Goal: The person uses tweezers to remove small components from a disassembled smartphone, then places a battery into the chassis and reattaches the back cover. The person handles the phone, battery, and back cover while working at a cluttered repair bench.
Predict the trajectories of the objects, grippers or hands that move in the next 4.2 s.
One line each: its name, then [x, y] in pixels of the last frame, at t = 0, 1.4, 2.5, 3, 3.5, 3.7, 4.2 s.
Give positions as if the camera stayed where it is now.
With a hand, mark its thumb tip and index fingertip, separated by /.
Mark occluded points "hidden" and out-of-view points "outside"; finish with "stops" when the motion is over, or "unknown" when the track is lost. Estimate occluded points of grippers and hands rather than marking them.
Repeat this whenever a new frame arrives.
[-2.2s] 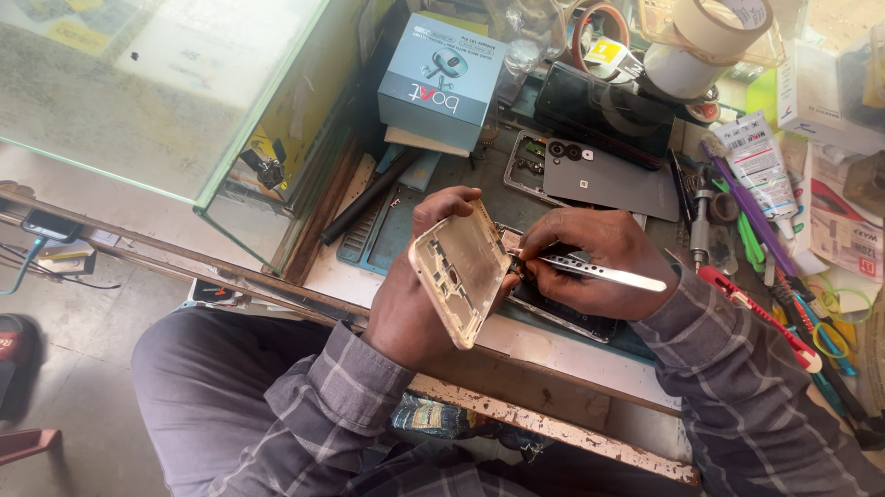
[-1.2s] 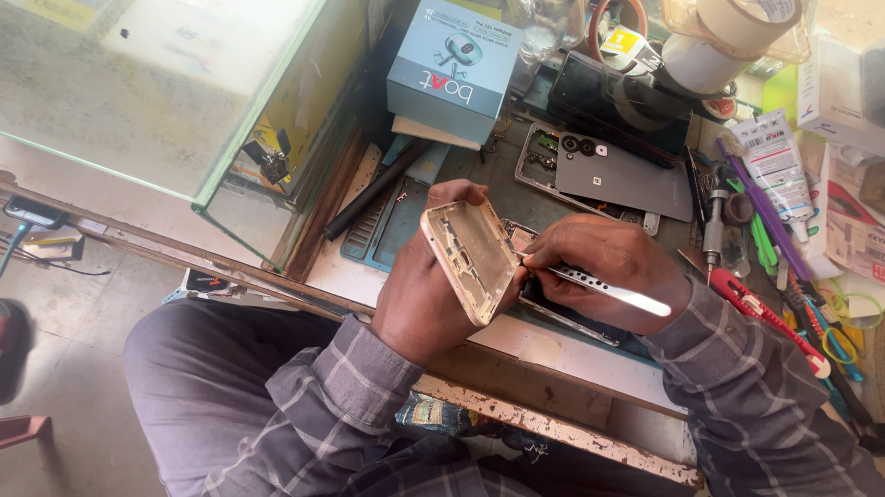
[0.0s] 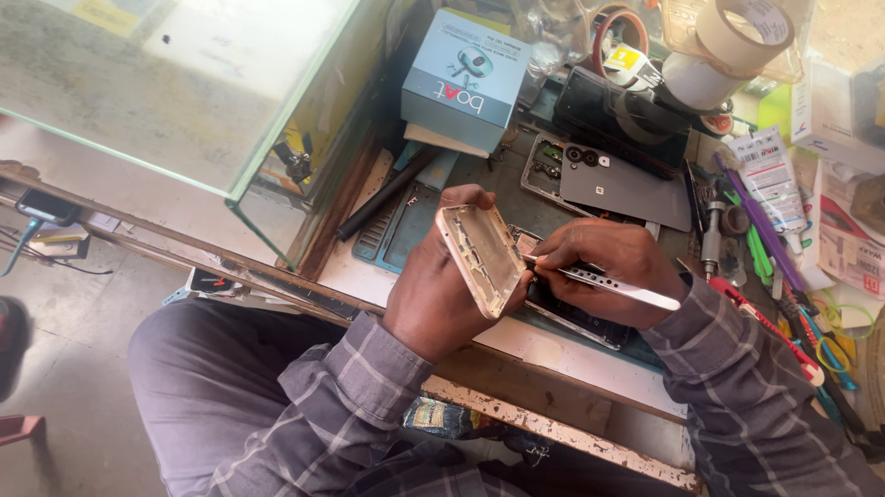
metal tweezers: [611, 284] [612, 262] [612, 261] [613, 262] [608, 260] [610, 264] [605, 258]

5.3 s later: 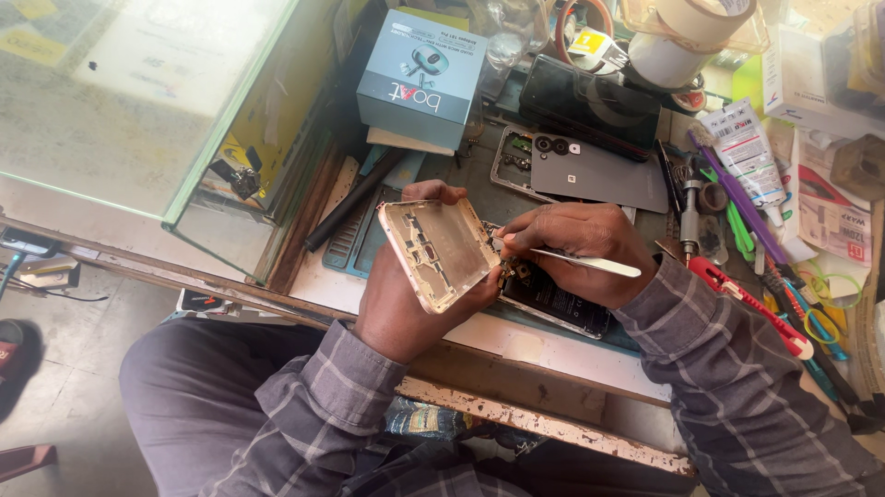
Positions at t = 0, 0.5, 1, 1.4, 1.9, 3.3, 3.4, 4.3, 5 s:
gold phone back cover: [440, 254] [438, 251] [437, 251] [439, 251] [441, 250] [471, 228] [483, 228] [509, 244] [512, 244]
metal tweezers: [575, 260] [601, 237] [556, 262] [540, 262] [552, 257] [599, 214] [599, 217] [571, 263] [592, 254]
left hand: [497, 275]/[453, 193] [495, 274]/[451, 194] [495, 276]/[452, 194] [498, 273]/[459, 200] [497, 274]/[459, 199] [498, 297]/[427, 153] [498, 291]/[432, 159] [509, 229]/[497, 225] [516, 245]/[499, 245]
right hand: [520, 258]/[513, 245] [549, 226]/[542, 215] [504, 258]/[502, 233] [496, 245]/[500, 231] [503, 247]/[509, 234] [549, 187]/[553, 184] [546, 191]/[550, 187] [528, 240]/[514, 219] [527, 236]/[540, 216]

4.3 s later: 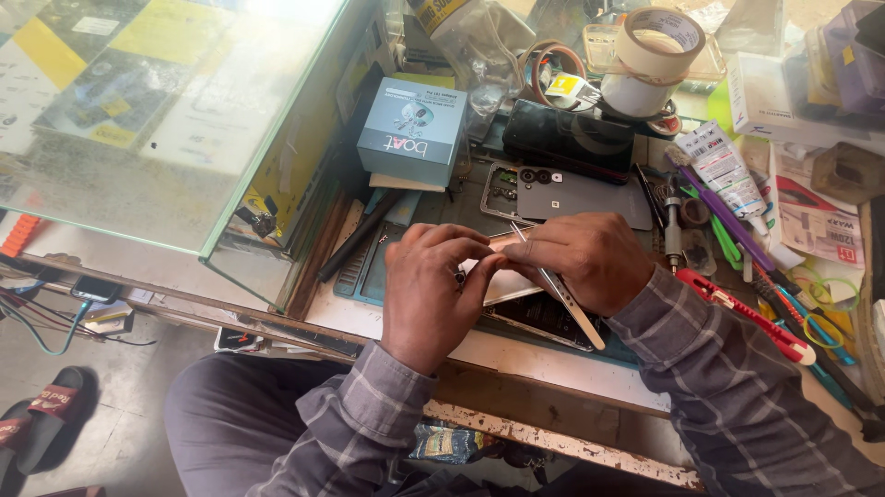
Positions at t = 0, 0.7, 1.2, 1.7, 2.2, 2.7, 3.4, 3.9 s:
gold phone back cover: [501, 272] [500, 271] [500, 277] [508, 275] [507, 276] [496, 274] [498, 270] [462, 244]
metal tweezers: [559, 286] [575, 276] [586, 272] [609, 259] [591, 262] [571, 263] [576, 263] [593, 240]
left hand: [498, 259]/[489, 256] [499, 271]/[485, 273] [390, 127]/[395, 138] outside [487, 200]/[478, 196] [502, 323]/[465, 219] [489, 328]/[445, 226] [457, 290]/[406, 217]
right hand: [518, 268]/[502, 250] [516, 263]/[526, 246] [530, 258]/[538, 249] [553, 233]/[560, 225] [547, 322]/[539, 244] [533, 310]/[529, 246] [532, 312]/[541, 253] [551, 235]/[537, 217]

